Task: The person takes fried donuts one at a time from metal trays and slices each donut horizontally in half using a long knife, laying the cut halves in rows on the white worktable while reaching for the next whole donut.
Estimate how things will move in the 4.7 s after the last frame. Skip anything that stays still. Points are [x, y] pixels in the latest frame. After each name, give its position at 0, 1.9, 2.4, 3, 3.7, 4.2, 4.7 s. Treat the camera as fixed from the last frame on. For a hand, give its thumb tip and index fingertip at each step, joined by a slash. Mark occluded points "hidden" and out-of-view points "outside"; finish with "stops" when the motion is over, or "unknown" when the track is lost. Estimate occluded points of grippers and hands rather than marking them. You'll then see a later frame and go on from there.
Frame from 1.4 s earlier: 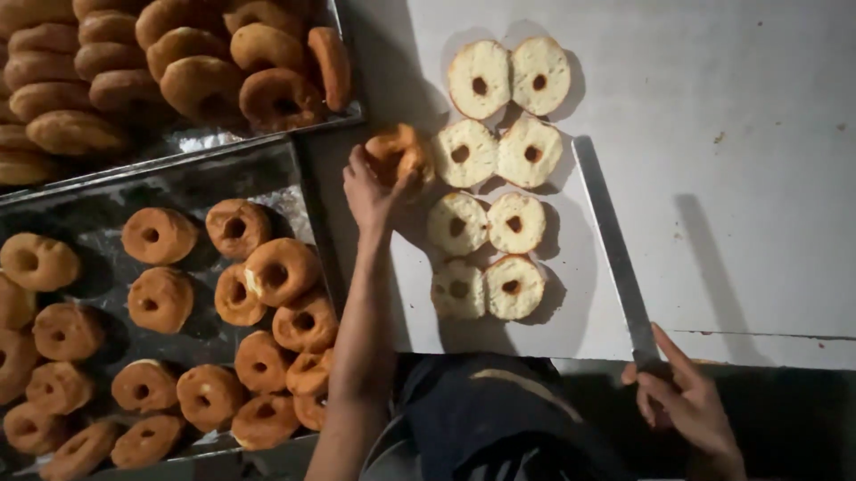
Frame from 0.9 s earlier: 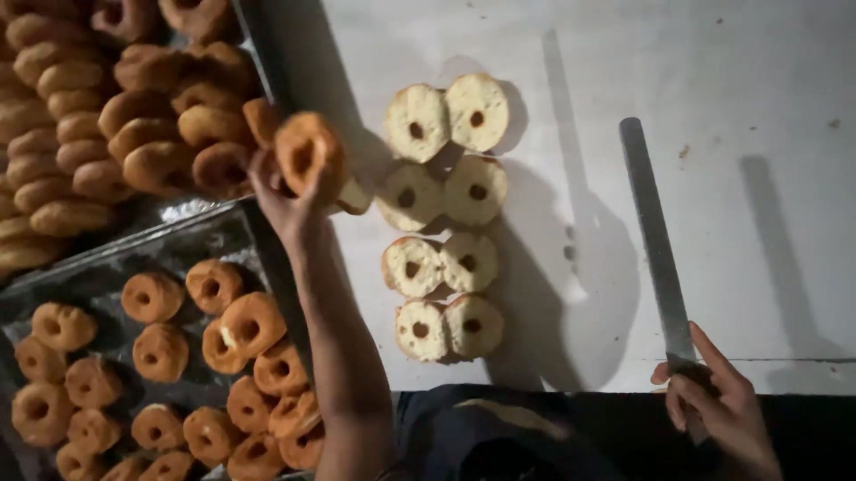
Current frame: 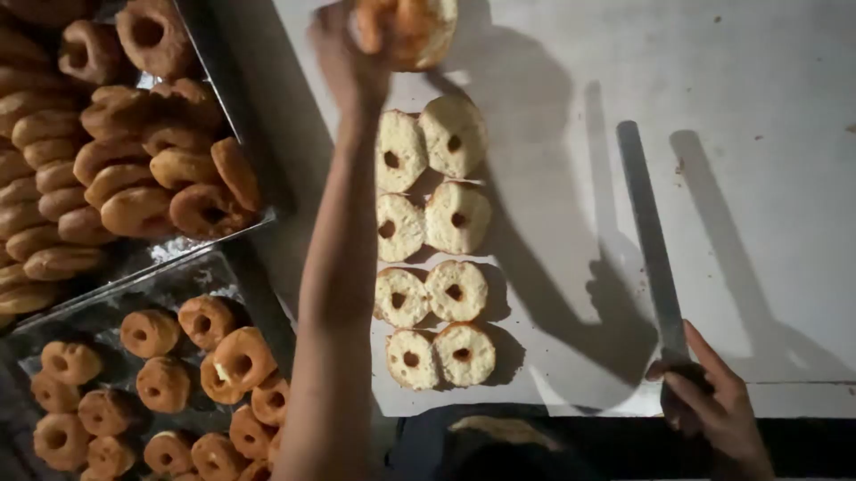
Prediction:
long serrated knife: [655, 261] hidden hidden [577, 170] [461, 249] [637, 252] [564, 241]
sliced donut: [405, 29] outside [366, 42] stops
large whole donut: hidden hidden [94, 158] outside [472, 337] [548, 366] [491, 331]
left hand: [382, 27]/outside outside [83, 135]/[24, 127] [12, 209]/outside [437, 343]/[464, 296] [540, 401]/[527, 330] [471, 331]/[483, 297]

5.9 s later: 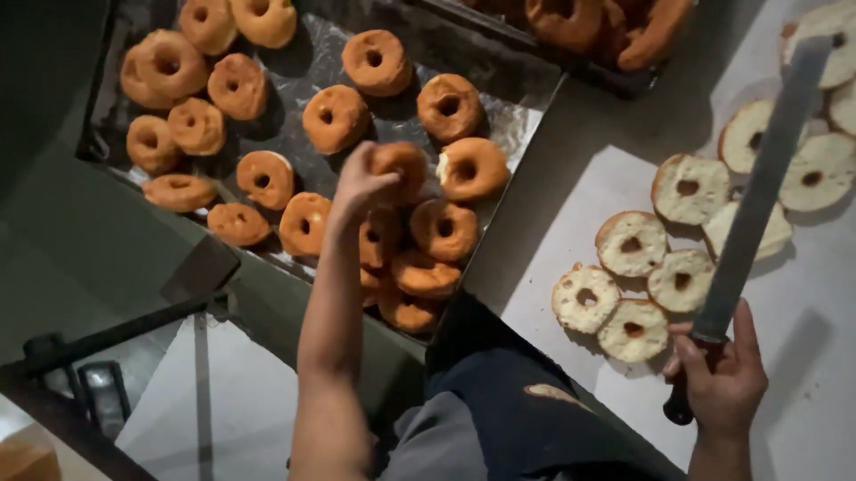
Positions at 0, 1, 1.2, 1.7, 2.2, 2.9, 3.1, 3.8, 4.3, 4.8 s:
long serrated knife: [749, 220] [759, 286] [750, 261] [744, 284] [741, 239] [716, 344] [708, 314] [696, 365] [682, 373] [687, 446]
small whole donut: [397, 170] [383, 160] stops
fried donut: [376, 61] [376, 61] [378, 63] [354, 76] [646, 288] [694, 313] [682, 303] [699, 321] [688, 324] [703, 312]
left hand: [395, 176]/[386, 154] [354, 109]/[352, 105] [381, 60]/[366, 24] [363, 90]/[350, 65] [649, 296]/[663, 260] [712, 322]/[710, 286] [702, 310]/[701, 281] [728, 322]/[730, 294] [723, 325]/[708, 303] [716, 353]/[735, 314]
right hand: [685, 341]/[742, 299] [698, 373]/[749, 344] [690, 359]/[739, 324] [685, 374]/[733, 340] [699, 394]/[740, 343] [690, 450]/[726, 413] [687, 434]/[721, 394] [680, 473]/[718, 434] [667, 460]/[691, 420] outside

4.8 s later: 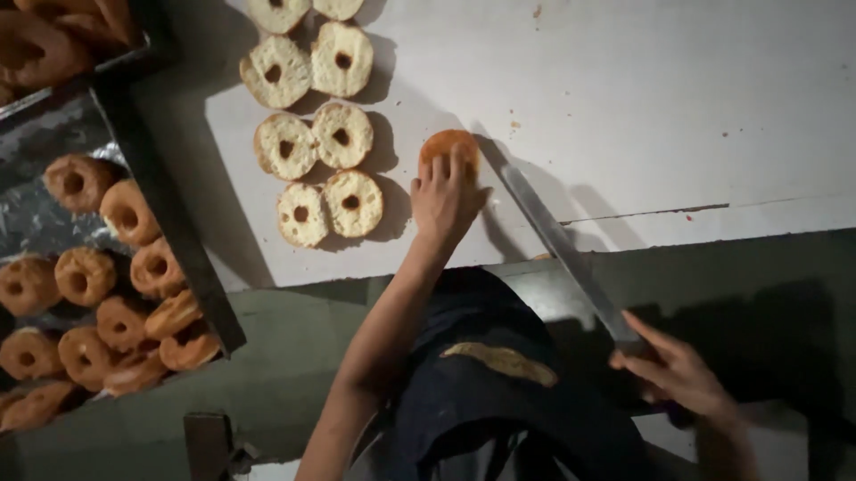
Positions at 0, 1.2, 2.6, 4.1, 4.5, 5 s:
long serrated knife: [568, 261] [544, 157] [491, 265] [561, 259] [618, 141] [592, 138]
fried donut: [449, 158] [500, 192] stops
fried donut: [174, 313] [174, 313] [410, 233] [500, 48] [508, 27] [509, 41]
left hand: [481, 182]/[451, 143] [286, 276]/[281, 255] [396, 221]/[380, 188] [513, 37]/[481, 7] [521, 63]/[501, 5] [515, 64]/[464, 12]
right hand: [630, 360]/[625, 317] [572, 270]/[572, 228] [562, 347]/[553, 299] [614, 341]/[620, 289] [621, 232]/[640, 185] [606, 222]/[627, 175]

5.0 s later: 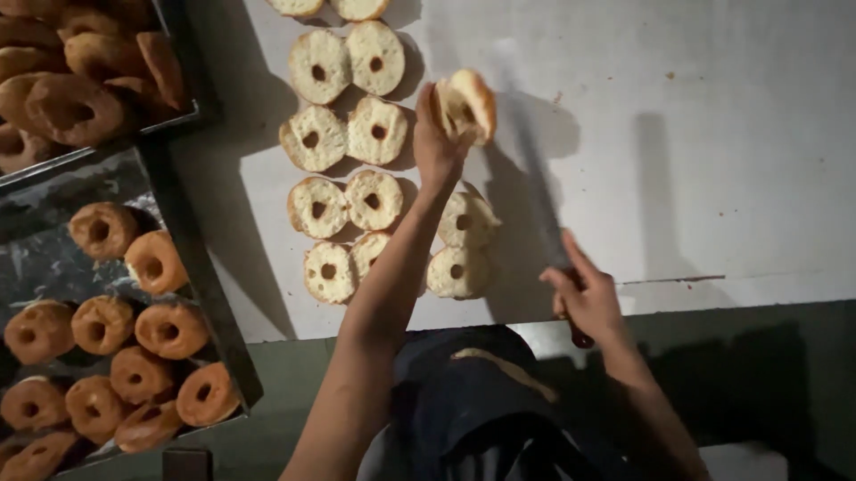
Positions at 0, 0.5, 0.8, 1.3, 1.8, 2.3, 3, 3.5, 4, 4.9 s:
long serrated knife: [542, 194] [544, 160] [530, 157] [539, 153] [546, 150] [272, 203] [479, 132] [363, 188] [406, 185] [398, 200]
fried donut: [464, 108] [470, 88] [473, 113] stops
fried donut: [95, 408] [95, 408] [95, 408] [95, 408] [116, 362] [163, 291] [450, 239] [384, 320] [403, 294] [389, 212]
left hand: [472, 126]/[426, 82] [455, 137]/[448, 111] [479, 156]/[487, 133] [221, 271]/[205, 255] [163, 361]/[96, 362] [153, 317]/[165, 267] [432, 237]/[415, 202] [364, 406]/[350, 395] [385, 298]/[382, 259] [370, 207]/[357, 187]
right hand: [557, 270]/[574, 227] [564, 221]/[570, 179] [558, 201]/[557, 155] unknown

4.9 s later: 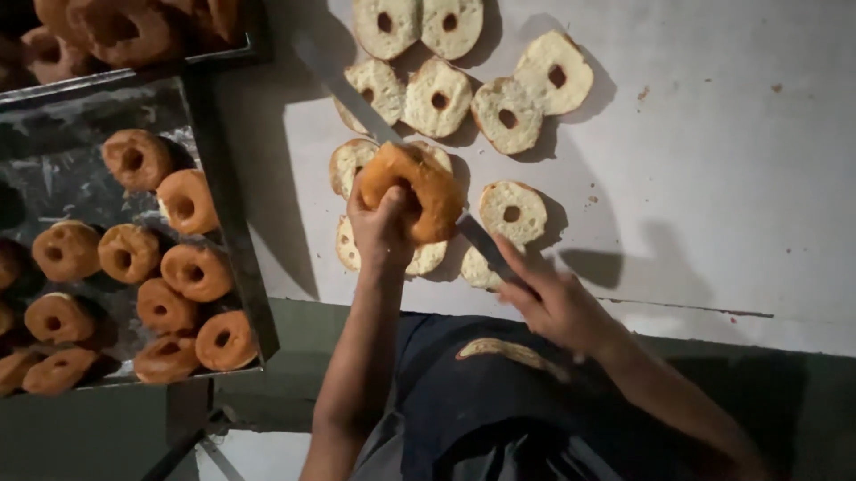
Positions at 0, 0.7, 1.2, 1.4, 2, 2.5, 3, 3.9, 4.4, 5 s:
long serrated knife: [421, 180] [420, 126] [564, 181] [575, 180] [602, 77] [608, 106] outside [781, 55] outside [662, 82]
fried donut: [531, 94] [531, 94] [531, 94] [531, 94] [531, 94] [531, 94] [531, 94] [590, 70] [574, 74] [572, 95]
fried donut: [411, 192] [457, 146] [578, 28] outside outside outside outside outside stops
left hand: [391, 184]/[380, 159] [430, 138]/[430, 122] [540, 14]/[532, 20] outside outside outside outside [588, 106]/[596, 32] [576, 145]/[573, 94] [551, 171]/[572, 142]
right hand: [506, 294]/[502, 233] [492, 258]/[492, 199] [590, 272]/[595, 221] [622, 287]/[627, 233] [615, 156]/[630, 110] [626, 190]/[643, 154] outside [742, 49]/[785, 28] [602, 79]/[624, 28] [631, 183]/[663, 138]

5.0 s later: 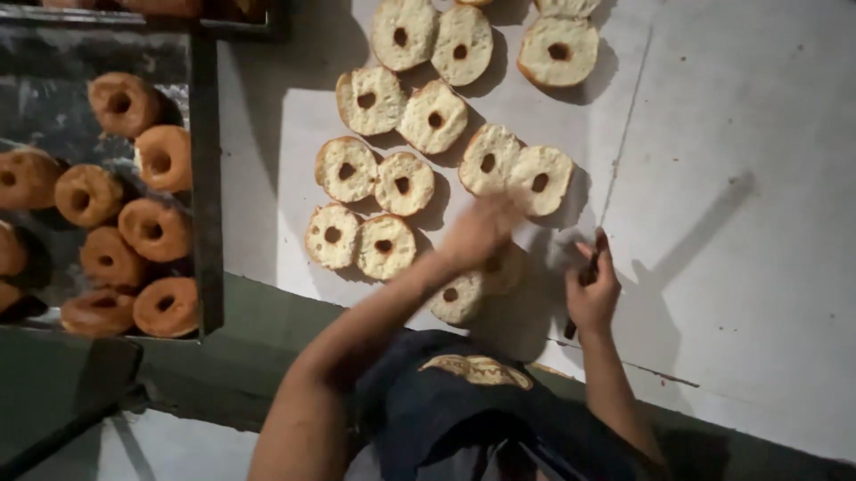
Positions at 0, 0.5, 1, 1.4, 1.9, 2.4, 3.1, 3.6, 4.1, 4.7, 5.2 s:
long serrated knife: [613, 180] [679, 199] [566, 97] [558, 179] [707, 108] [753, 141] [732, 124] [697, 165] [668, 198] outside [476, 70]
fried donut: [515, 170] [515, 170] [512, 163] [502, 216] [518, 220] stops
fried donut: [562, 33] [562, 33] [562, 33] [562, 33] [593, 18] [610, 150] [549, 121] [542, 137] stops
fried donut: hidden hidden hidden hidden hidden hidden hidden outside outside [311, 48] [448, 150]
left hand: [500, 234]/[524, 212] [481, 341]/[522, 325] [499, 227]/[513, 181] [489, 253]/[492, 212] [586, 61]/[612, 27] [615, 131]/[615, 89] [563, 141]/[589, 103] outside outside [287, 55]/[319, 14] [441, 134]/[454, 119]
right hand: [569, 264]/[604, 230] [597, 270]/[643, 239] [547, 178]/[571, 140] [537, 241]/[559, 211] [623, 218]/[662, 180] [640, 237]/[682, 207] [617, 228]/[663, 193] unknown

